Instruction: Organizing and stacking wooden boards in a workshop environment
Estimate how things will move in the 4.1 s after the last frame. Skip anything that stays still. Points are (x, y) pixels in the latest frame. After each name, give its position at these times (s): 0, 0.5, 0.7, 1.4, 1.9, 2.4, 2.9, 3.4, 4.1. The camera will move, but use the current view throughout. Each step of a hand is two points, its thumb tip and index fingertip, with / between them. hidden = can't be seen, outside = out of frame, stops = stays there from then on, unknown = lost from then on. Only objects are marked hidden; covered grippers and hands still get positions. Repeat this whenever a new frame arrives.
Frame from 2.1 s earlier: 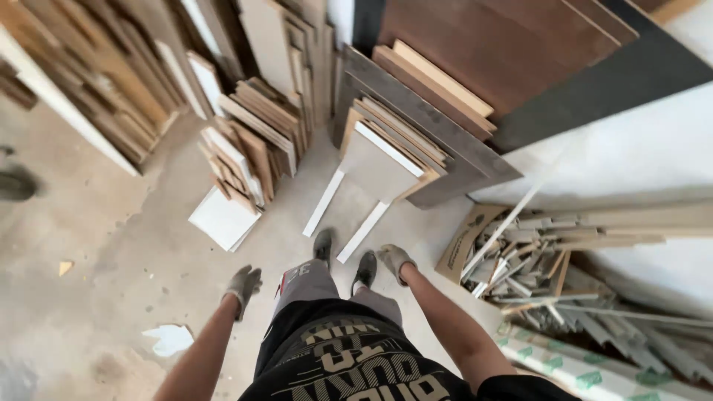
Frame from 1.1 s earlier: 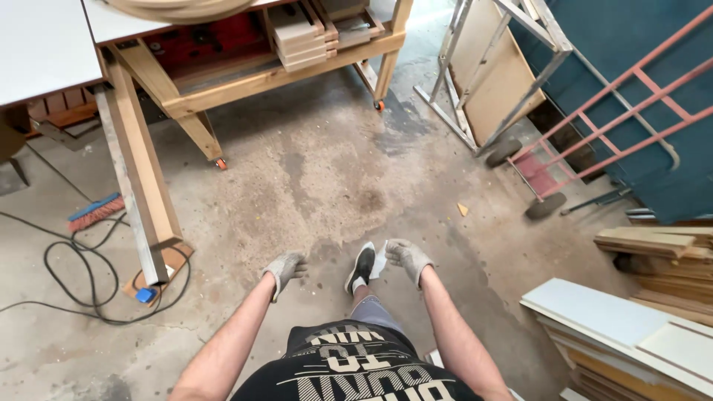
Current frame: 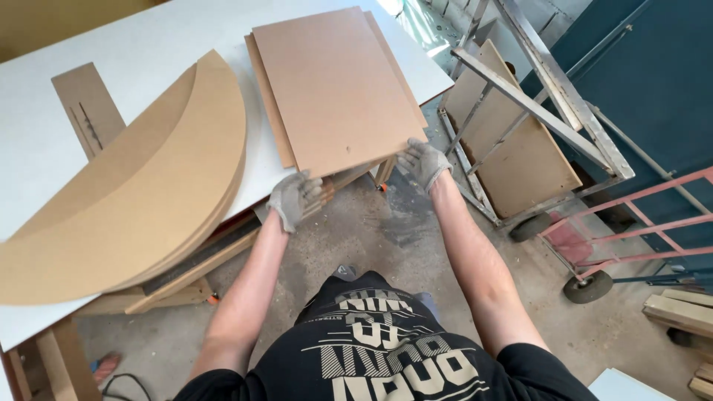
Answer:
stack of large brown MDF boards: (334, 91) (324, 59) (324, 52) (360, 60) (570, 360) outside outside outside outside
left hand: (304, 174)/(307, 174) (285, 141)/(269, 144) (296, 131)/(280, 138) (313, 121)/(297, 126) (467, 284)/(460, 268) outside outside outside outside
right hand: (411, 137)/(410, 140) (406, 108)/(424, 111) (392, 105)/(412, 108) (411, 121)/(421, 125) (505, 394)/outside outside outside outside outside

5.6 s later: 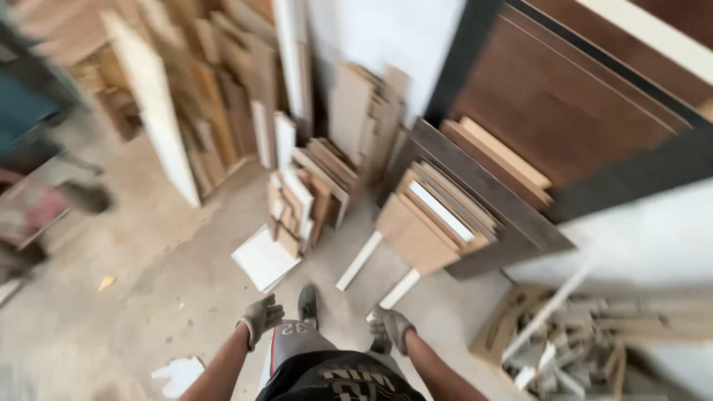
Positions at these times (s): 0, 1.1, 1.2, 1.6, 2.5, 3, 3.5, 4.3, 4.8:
stack of squarish brown MDF boards: outside outside outside outside outside outside outside (329, 324) (389, 257)
left hand: (274, 292)/(279, 297) outside outside outside outside outside outside (278, 296)/(280, 288) (367, 238)/(352, 234)
right hand: (375, 300)/(371, 312) outside outside outside outside outside outside (341, 388)/(350, 398) (424, 291)/(418, 302)

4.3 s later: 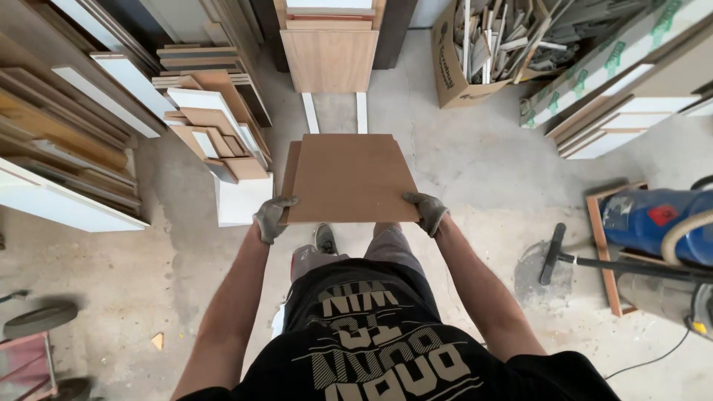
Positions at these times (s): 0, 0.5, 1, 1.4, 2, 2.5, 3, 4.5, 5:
stack of squarish brown MDF boards: (348, 178) (338, 102) (336, 84) (332, 55) stops
left hand: (292, 197)/(287, 194) (307, 96)/(292, 107) (304, 91)/(299, 89) (298, 60)/(299, 68) (318, 192)/(325, 198) (390, 328)/(395, 317) outside outside outside
right hand: (399, 191)/(409, 196) (386, 93)/(390, 108) (375, 74)/(375, 81) (387, 44)/(384, 55) (400, 89)/(403, 102) (318, 205)/(326, 202) outside outside outside

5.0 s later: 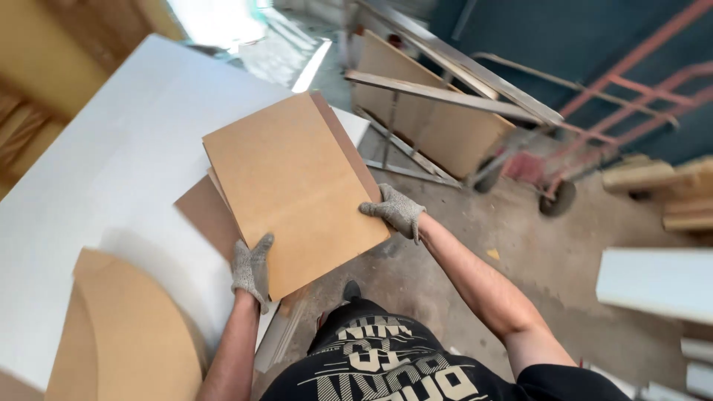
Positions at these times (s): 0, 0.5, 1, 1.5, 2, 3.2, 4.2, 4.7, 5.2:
stack of yellowish tan MDF boards: (295, 192) outside outside outside outside outside outside outside outside
left hand: (286, 221)/(251, 229) (571, 390)/(579, 361) outside outside outside outside outside outside outside
right hand: (342, 211)/(355, 198) outside outside outside outside outside outside outside outside

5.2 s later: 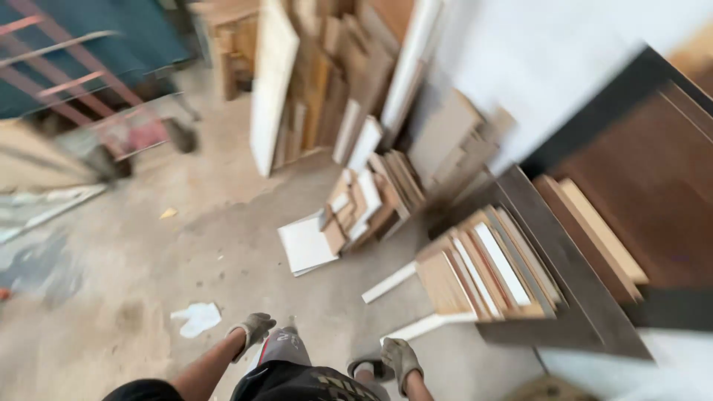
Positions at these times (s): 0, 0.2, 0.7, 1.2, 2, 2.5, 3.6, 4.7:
stack of small brown boards: hidden hidden outside outside outside outside outside (445, 316)
left hand: (271, 326)/(269, 320) (219, 368)/(224, 360) outside outside outside outside outside (443, 290)/(439, 286)
right hand: (384, 338)/(385, 339) (334, 312)/(335, 310) (59, 369)/(67, 364) outside outside outside outside (455, 348)/(448, 355)

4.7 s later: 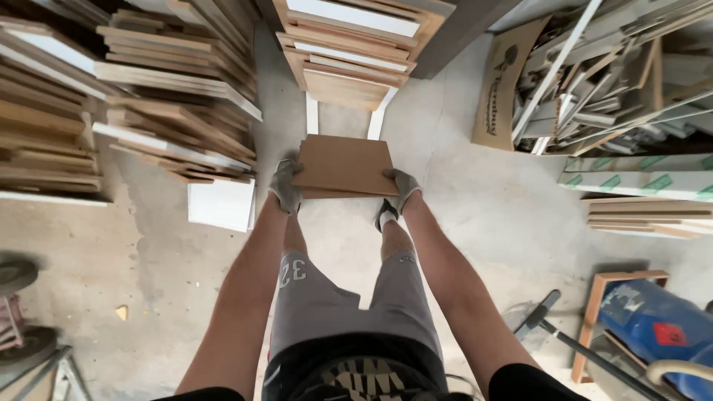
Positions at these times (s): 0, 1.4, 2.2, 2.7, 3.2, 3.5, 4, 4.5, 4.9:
stack of small brown boards: (345, 167) (347, 91) (342, 91) stops
left hand: (307, 167)/(303, 160) (306, 79)/(308, 86) (301, 174)/(306, 178) (312, 147)/(308, 150) (405, 230)/(397, 218) (464, 213)/(443, 211) (654, 252)/(638, 243) outside outside
right hand: (385, 174)/(388, 179) (384, 98)/(386, 101) (369, 209)/(373, 214) (394, 370)/(383, 375) (395, 396)/outside (480, 374)/(468, 368) (645, 357)/(627, 351) outside outside

